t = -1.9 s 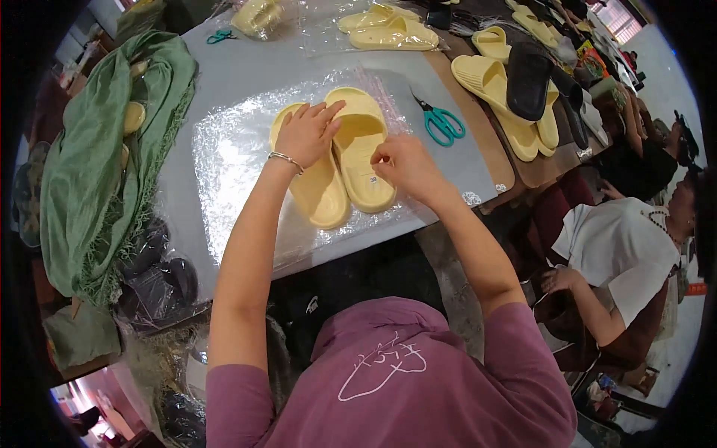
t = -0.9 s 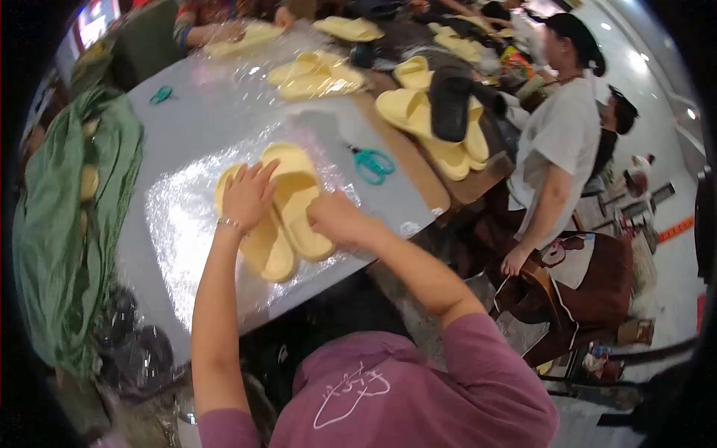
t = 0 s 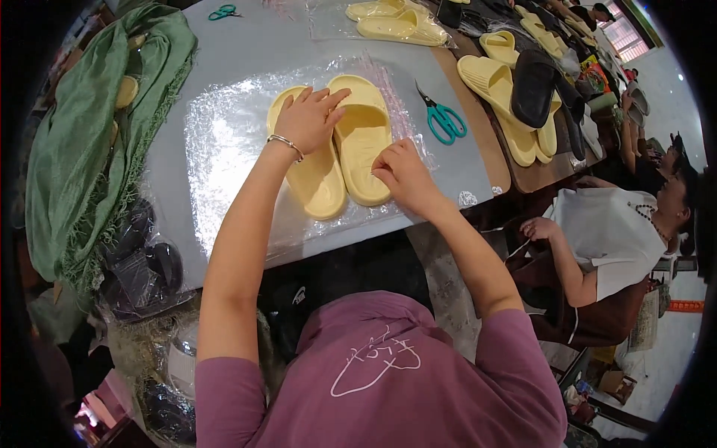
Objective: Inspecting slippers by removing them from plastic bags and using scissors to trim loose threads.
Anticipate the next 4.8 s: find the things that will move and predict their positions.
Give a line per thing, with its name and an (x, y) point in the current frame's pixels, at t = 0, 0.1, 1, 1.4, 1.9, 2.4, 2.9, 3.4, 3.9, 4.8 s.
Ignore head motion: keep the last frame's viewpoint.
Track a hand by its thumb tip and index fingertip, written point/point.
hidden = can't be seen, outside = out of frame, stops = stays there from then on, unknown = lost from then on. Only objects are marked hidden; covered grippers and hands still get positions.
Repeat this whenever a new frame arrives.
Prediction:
yellow slipper: (310, 162) (310, 161) (309, 160) (308, 155) (299, 138) (300, 114) (299, 109) (514, 23) (565, 70) (576, 75)
yellow slipper: (363, 140) (363, 140) (363, 140) (363, 140) (423, 89) (376, 113) (386, 119) (542, 90) (578, 89) (588, 102)
clear plastic bag: (300, 155) (300, 155) (300, 155) (300, 155) (300, 155) (300, 155) (300, 155) (324, 178) (330, 184) (318, 176)
left hand: (341, 111)/(345, 91) (341, 111)/(345, 92) (332, 112)/(339, 92) (323, 114)/(317, 73) (272, 105)/(262, 73) (296, 97)/(257, 93) (293, 137)/(261, 102) (296, 203)/(279, 155) (299, 200)/(281, 151) (262, 163)/(254, 126)
right hand: (377, 175)/(379, 171) (378, 176)/(380, 170) (476, 196)/(479, 196) (461, 165)/(470, 155) (440, 68)/(472, 42) (356, 127)/(405, 109) (389, 122)/(383, 118) (564, 113)/(562, 103) (584, 89)/(576, 83) (419, 153)/(428, 153)

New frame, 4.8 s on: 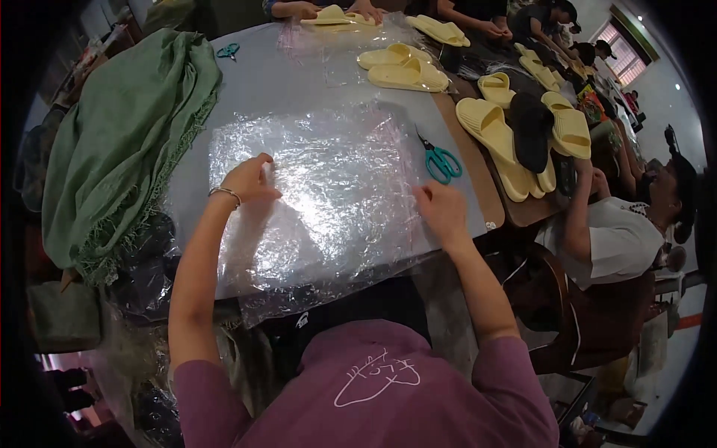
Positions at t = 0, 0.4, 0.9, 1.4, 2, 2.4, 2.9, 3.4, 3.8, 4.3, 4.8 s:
black slipper: (146, 280) (146, 280) (146, 280) (169, 277) (237, 300) (287, 191) (294, 191) (299, 218) (319, 212) (470, 157) (300, 220)
black slipper: (151, 237) (151, 237) (151, 237) (154, 233) (256, 213) (320, 148) (302, 141) (307, 162) (330, 160) (498, 115) (343, 176)
clear plastic bag: (325, 211) (300, 196) (268, 192) (268, 192) (268, 192) (268, 192) hidden hidden hidden hidden hidden
clear plastic bag: (146, 267) (146, 267) (146, 267) (161, 266) (250, 257) (311, 174) (313, 171) (311, 190) (315, 193) (317, 204) (310, 210)
left hand: (276, 196)/(271, 161) (269, 151)/(266, 134) (158, 252)/(137, 243) (158, 239)/(144, 253) (200, 276)/(203, 248) (253, 164)/(278, 146) (260, 203)/(243, 179) (252, 223)/(244, 198) (258, 226)/(241, 199) (266, 225)/(243, 199) (259, 220)/(247, 191)
right hand: (415, 192)/(424, 192) (338, 282)/(316, 245) (330, 232)/(313, 203) (304, 238)/(286, 214) (334, 239)/(327, 209) (428, 199)/(428, 190) (334, 173)/(334, 158) (298, 198)/(296, 177) (321, 183)/(319, 170) (491, 135)/(493, 124) (307, 190)/(317, 184)

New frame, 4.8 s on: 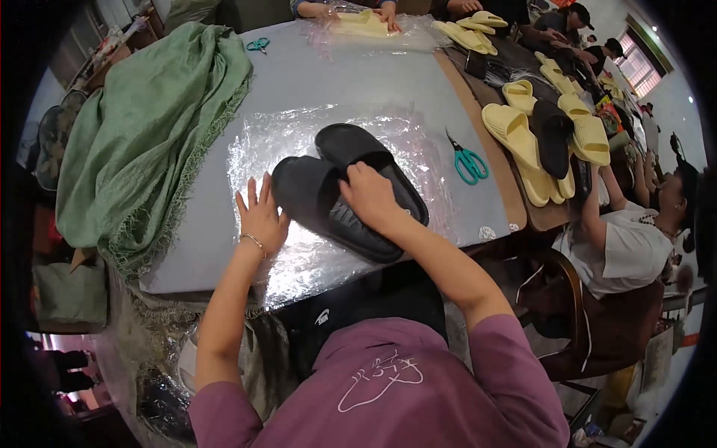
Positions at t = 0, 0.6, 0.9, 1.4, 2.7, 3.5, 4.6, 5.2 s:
black slipper: (334, 211) (396, 175) (397, 175) (312, 223) (320, 223) (332, 208) (445, 295) (463, 246)
black slipper: (375, 171) (430, 144) (431, 139) (360, 192) (366, 199) (379, 172) (439, 273) (491, 208)
clear plastic bag: (342, 202) (331, 202) (336, 198) (341, 194) (339, 193) (319, 205) (350, 189) (336, 196)
left hand: (289, 210)/(277, 181) (275, 156)/(255, 147) (264, 131)/(260, 136) (265, 188)/(256, 174) (273, 196)/(265, 180) (286, 259)/(267, 225) (289, 117)/(282, 106) (253, 228)/(252, 196)
right hand: (342, 181)/(352, 176) (407, 156)/(421, 153) (410, 153)/(421, 151) (348, 184)/(355, 185) (393, 122)/(398, 116) (350, 184)/(365, 185) (455, 284)/(440, 285) (490, 259)/(472, 255)

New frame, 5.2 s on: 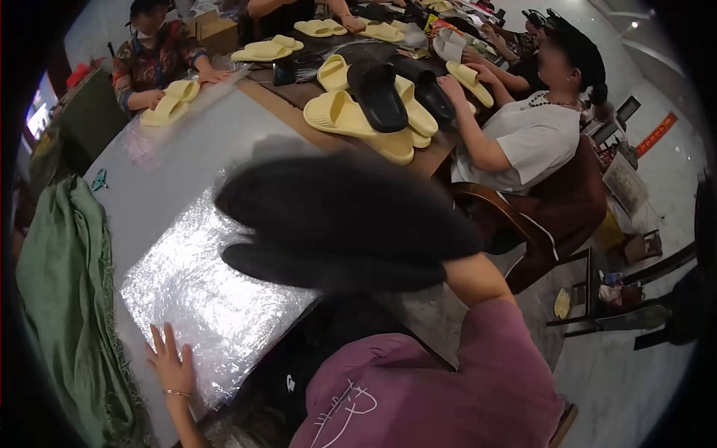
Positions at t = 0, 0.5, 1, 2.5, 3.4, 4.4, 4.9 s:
black slipper: (336, 269) (236, 306) (232, 309) (239, 312) (238, 314) (231, 315) (232, 315)
black slipper: (347, 209) (233, 250) (231, 258) stops
teal scissors: (312, 172) (312, 172) (313, 171) (310, 205) (310, 205) (303, 282) (278, 285)
left hand: (186, 352)/(167, 326) (192, 345)/(170, 322) (227, 325)/(217, 311) (266, 300)/(254, 275) (270, 300)/(255, 275) (230, 307)/(228, 299) (232, 311)/(228, 300)
right hand: (370, 262)/(355, 267) (230, 290)/(227, 276) (331, 178)/(326, 168) (281, 255)/(281, 250) (367, 222)/(371, 212) (302, 308)/(311, 274) (278, 302)/(296, 276)

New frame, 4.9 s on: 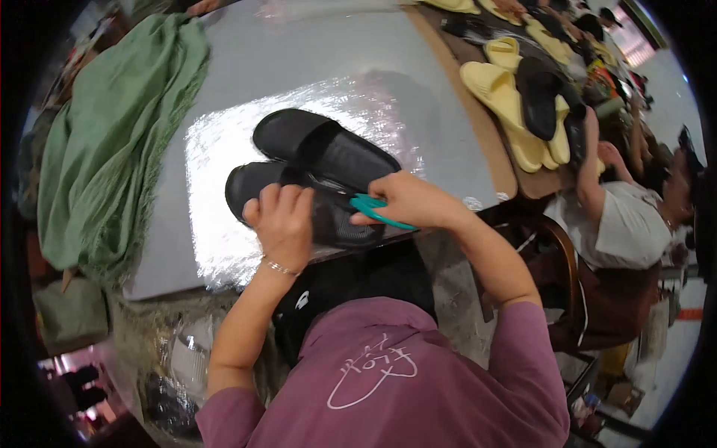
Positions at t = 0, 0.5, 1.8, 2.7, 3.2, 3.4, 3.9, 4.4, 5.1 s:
black slipper: (305, 207) (312, 207) (298, 205) (288, 170) (266, 165) (261, 158) (267, 158) (576, 52) hidden
black slipper: (326, 151) (326, 151) (326, 151) (389, 104) (338, 127) (348, 121) (359, 138) (585, 88) (580, 86)
teal scissors: (367, 206) (434, 126) (434, 143) stops
left hand: (305, 204)/(309, 191) (342, 220)/(345, 211) (242, 191)/(223, 175) (206, 168)/(216, 170) (199, 169)/(213, 163) (189, 164)/(205, 159) (195, 150)/(215, 140) (261, 204)/(247, 169) (263, 204)/(246, 170)
right hand: (360, 222)/(389, 208) (433, 147)/(441, 139) (435, 289)/(420, 285) (420, 64)/(461, 39) (350, 110)/(388, 74) (400, 81)/(406, 67) (401, 115)/(395, 100) (593, 111)/(603, 108) (590, 98)/(599, 98)

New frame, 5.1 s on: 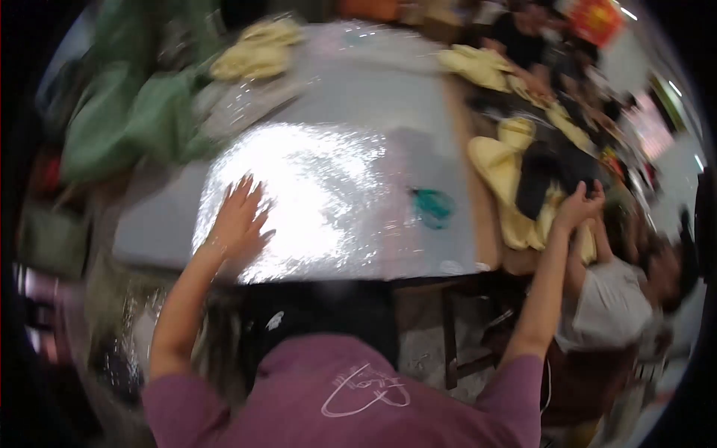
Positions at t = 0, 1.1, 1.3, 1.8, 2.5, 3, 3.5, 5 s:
bagged pair of white slippers: hidden (195, 327) (195, 331) (99, 316) (155, 201) (203, 186) stops
left hand: (264, 219)/(259, 186) (177, 342)/(152, 328) (185, 343)/(162, 326) (103, 375)/(90, 361) (95, 254)/(94, 216) (168, 219)/(157, 195) (156, 335)/(142, 333) (137, 331)/(120, 323)
right hand: (584, 182)/(593, 183) (314, 226)/(299, 199) (320, 225)/(308, 198) (318, 227)/(306, 199) (301, 237)/(295, 208) (303, 241)/(296, 213) (315, 231)/(302, 202) (318, 230)/(302, 202)

